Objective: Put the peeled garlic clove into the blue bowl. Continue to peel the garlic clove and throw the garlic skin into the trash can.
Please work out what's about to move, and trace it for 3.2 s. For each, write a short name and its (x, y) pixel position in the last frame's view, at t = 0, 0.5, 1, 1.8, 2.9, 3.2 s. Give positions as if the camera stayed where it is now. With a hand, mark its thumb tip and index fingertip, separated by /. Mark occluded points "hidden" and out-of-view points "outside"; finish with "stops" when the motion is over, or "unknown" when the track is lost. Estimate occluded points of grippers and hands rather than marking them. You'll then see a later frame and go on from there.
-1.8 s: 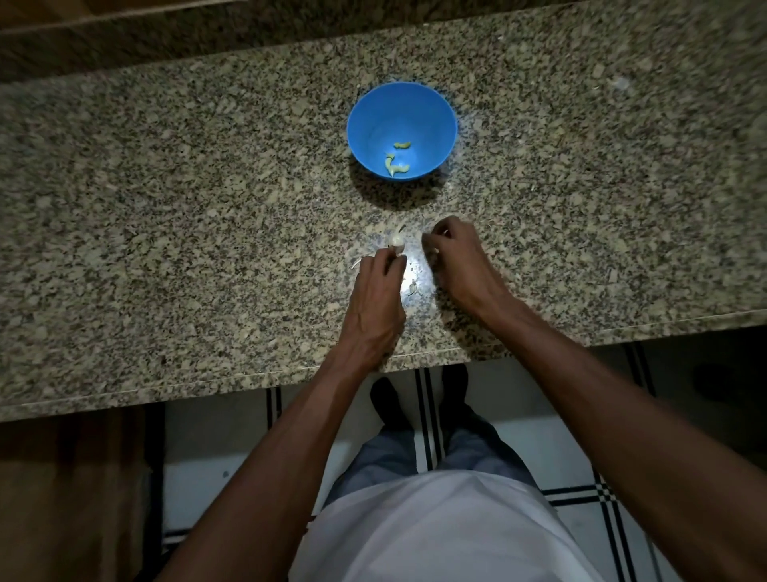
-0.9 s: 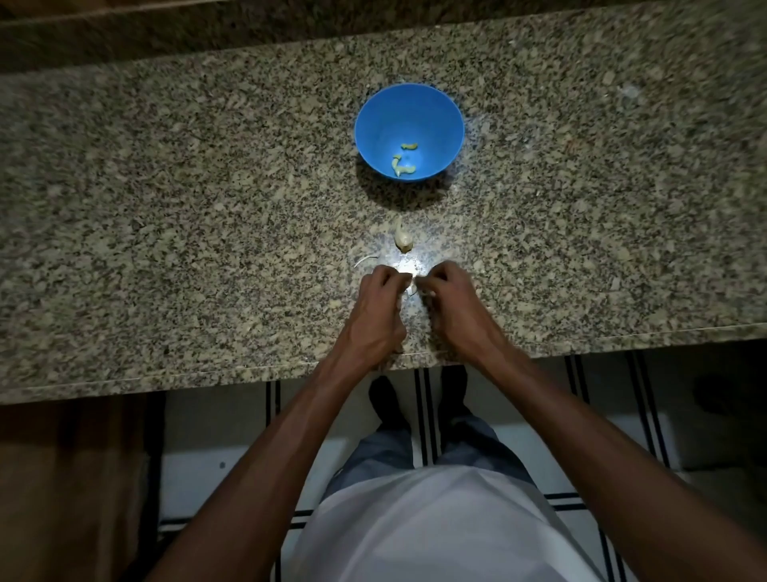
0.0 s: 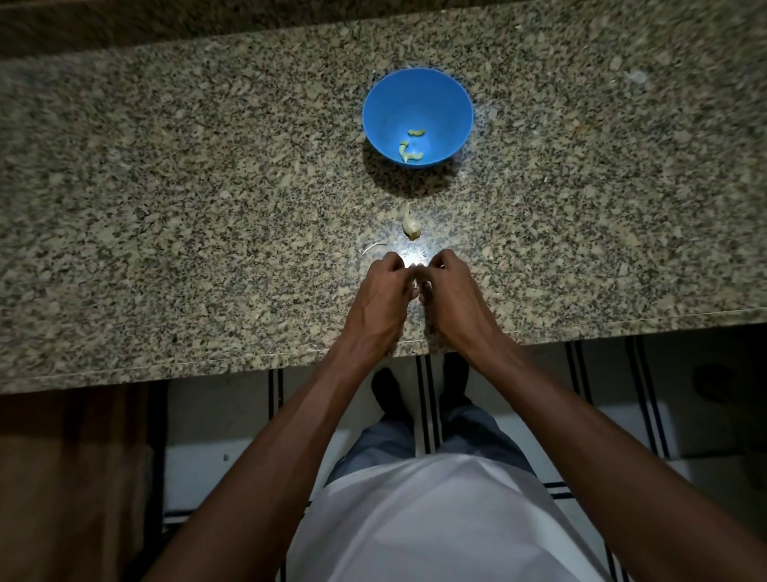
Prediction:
thin strip of garlic skin: (373, 246) (373, 246) (380, 251) (364, 262) outside outside
bunch of garlic skin scraps: hidden hidden hidden (442, 258) outside outside
left hand: (411, 287)/(419, 276) (396, 282)/(400, 284) (370, 248)/(368, 253) (369, 268)/(375, 282) outside outside
right hand: (432, 293)/(417, 281) (432, 300)/(424, 298) (441, 278)/(436, 282) (440, 262)/(436, 263) outside outside

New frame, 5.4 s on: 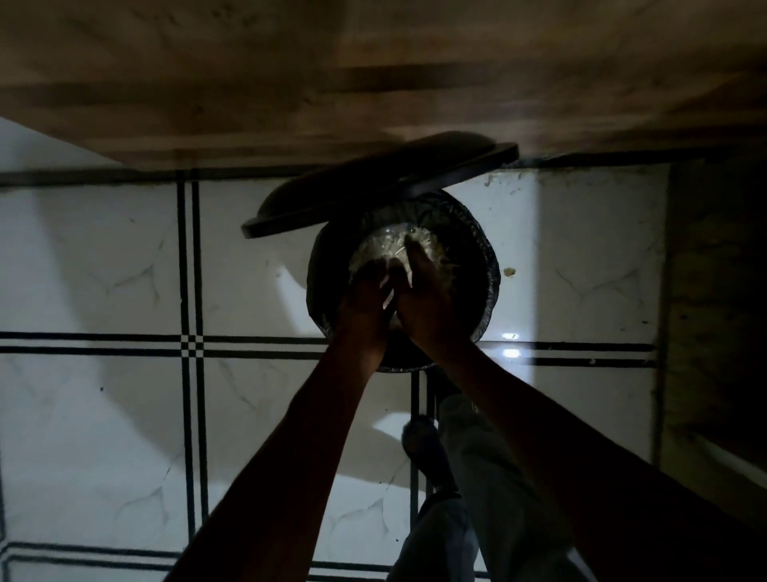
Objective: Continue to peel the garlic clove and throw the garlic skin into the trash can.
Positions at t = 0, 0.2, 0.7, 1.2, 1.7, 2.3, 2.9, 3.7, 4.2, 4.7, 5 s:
left hand: (375, 278)/(383, 273) (403, 280)/(417, 275) unknown
right hand: (390, 267)/(396, 244) (425, 252)/(420, 247) unknown

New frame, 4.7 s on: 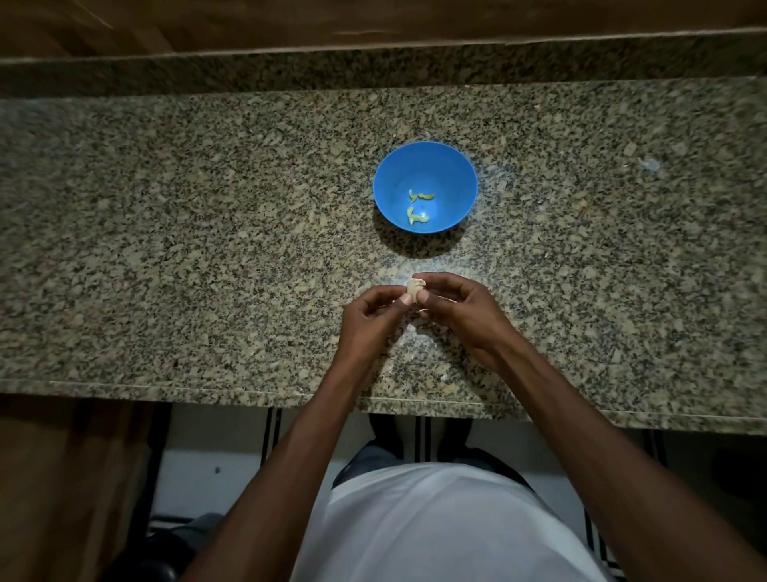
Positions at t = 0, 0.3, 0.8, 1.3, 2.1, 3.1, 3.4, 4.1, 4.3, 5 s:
garlic piece with curved stem: (415, 289) (413, 296) (411, 297) (419, 297) (409, 306) (409, 299) (407, 296) (396, 302) (387, 304) (401, 295)
single garlic clove: hidden hidden hidden hidden hidden hidden hidden (411, 298) (407, 292) (424, 308)
left hand: (408, 299)/(405, 293) (404, 298)/(406, 290) (405, 300)/(404, 291) (413, 306)/(411, 298) (409, 311)/(404, 306) (411, 304)/(403, 299) (408, 299)/(404, 299) (396, 312)/(399, 308) (386, 313)/(393, 309) (390, 311)/(394, 315)
right hand: (418, 295)/(414, 282) (417, 297)/(421, 293) (420, 301)/(419, 287) (422, 305)/(422, 294) (416, 313)/(415, 300) (415, 303)/(414, 300) (412, 299)/(412, 299) (413, 299)/(413, 298) (406, 289)/(408, 288) (424, 309)/(422, 302)

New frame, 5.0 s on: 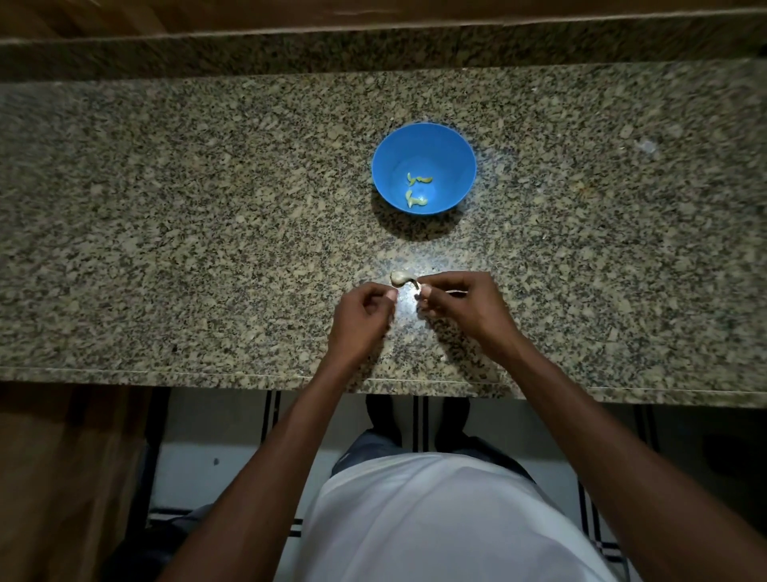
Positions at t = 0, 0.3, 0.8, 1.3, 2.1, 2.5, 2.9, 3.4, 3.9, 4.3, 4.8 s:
left hand: (390, 292)/(394, 297) (401, 297)/(365, 263) (398, 301)/(363, 256) (387, 303)/(364, 259) (385, 305)/(362, 262) (387, 303)/(363, 262) (388, 299)/(364, 264) (409, 304)/(415, 293) (409, 291)/(409, 291) (408, 285)/(408, 291) (417, 305)/(411, 294)
right hand: (425, 289)/(422, 283) (439, 296)/(430, 289) (433, 296)/(434, 304) (450, 306)/(438, 311) (442, 310)/(440, 311) (443, 311)/(441, 310) (445, 303)/(440, 311) (424, 304)/(422, 299) (419, 292)/(420, 290) (420, 293)/(421, 296) (424, 299)/(423, 299)

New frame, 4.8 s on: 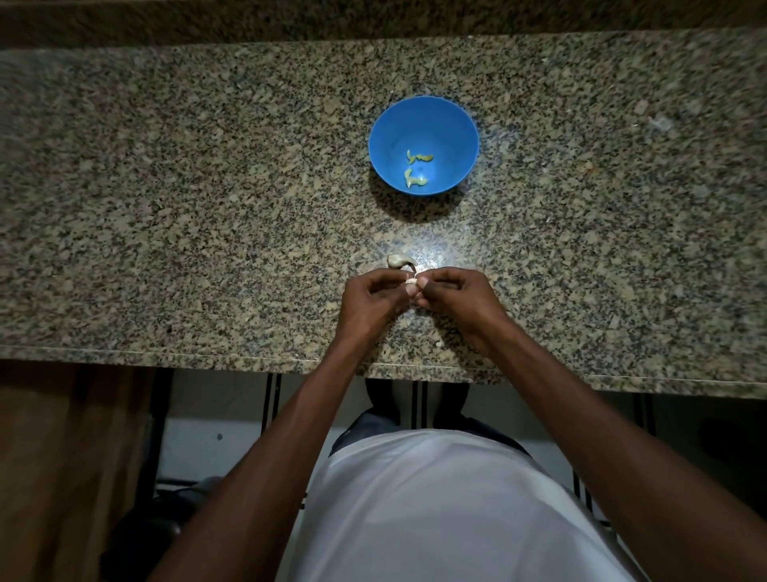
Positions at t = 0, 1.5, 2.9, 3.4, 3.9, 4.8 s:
left hand: (413, 289)/(407, 278) (406, 297)/(407, 292) (395, 303)/(393, 300) (412, 297)/(405, 285) (396, 292)/(401, 287) (404, 294)/(398, 306)
right hand: (420, 283)/(419, 284) (422, 298)/(419, 297) (413, 284)/(408, 280) (411, 294)/(413, 288) (412, 290)/(413, 287) (418, 297)/(411, 285)

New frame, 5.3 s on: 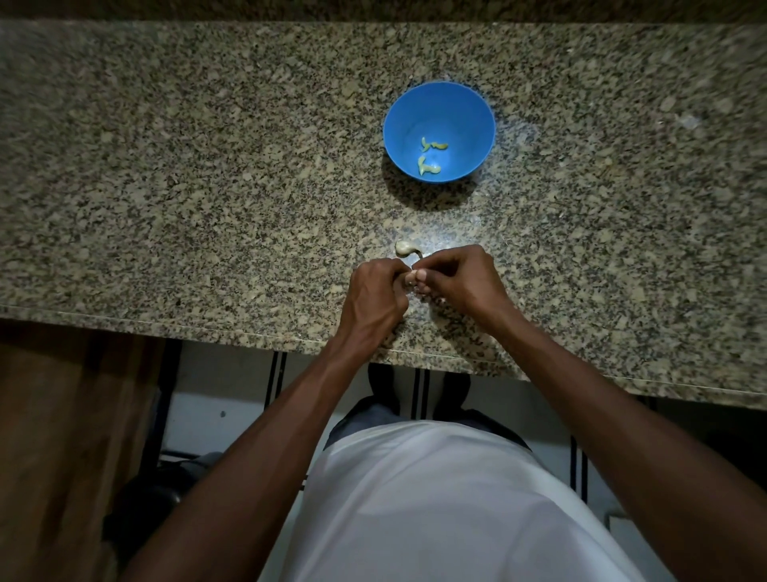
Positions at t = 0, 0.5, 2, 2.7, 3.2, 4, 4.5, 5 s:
left hand: (396, 276)/(408, 279) (417, 272)/(410, 282) (406, 286)/(403, 269) (406, 280)/(404, 275) (405, 272)/(404, 272) (407, 279)/(405, 266) (413, 279)/(408, 274) (414, 273)/(411, 276)

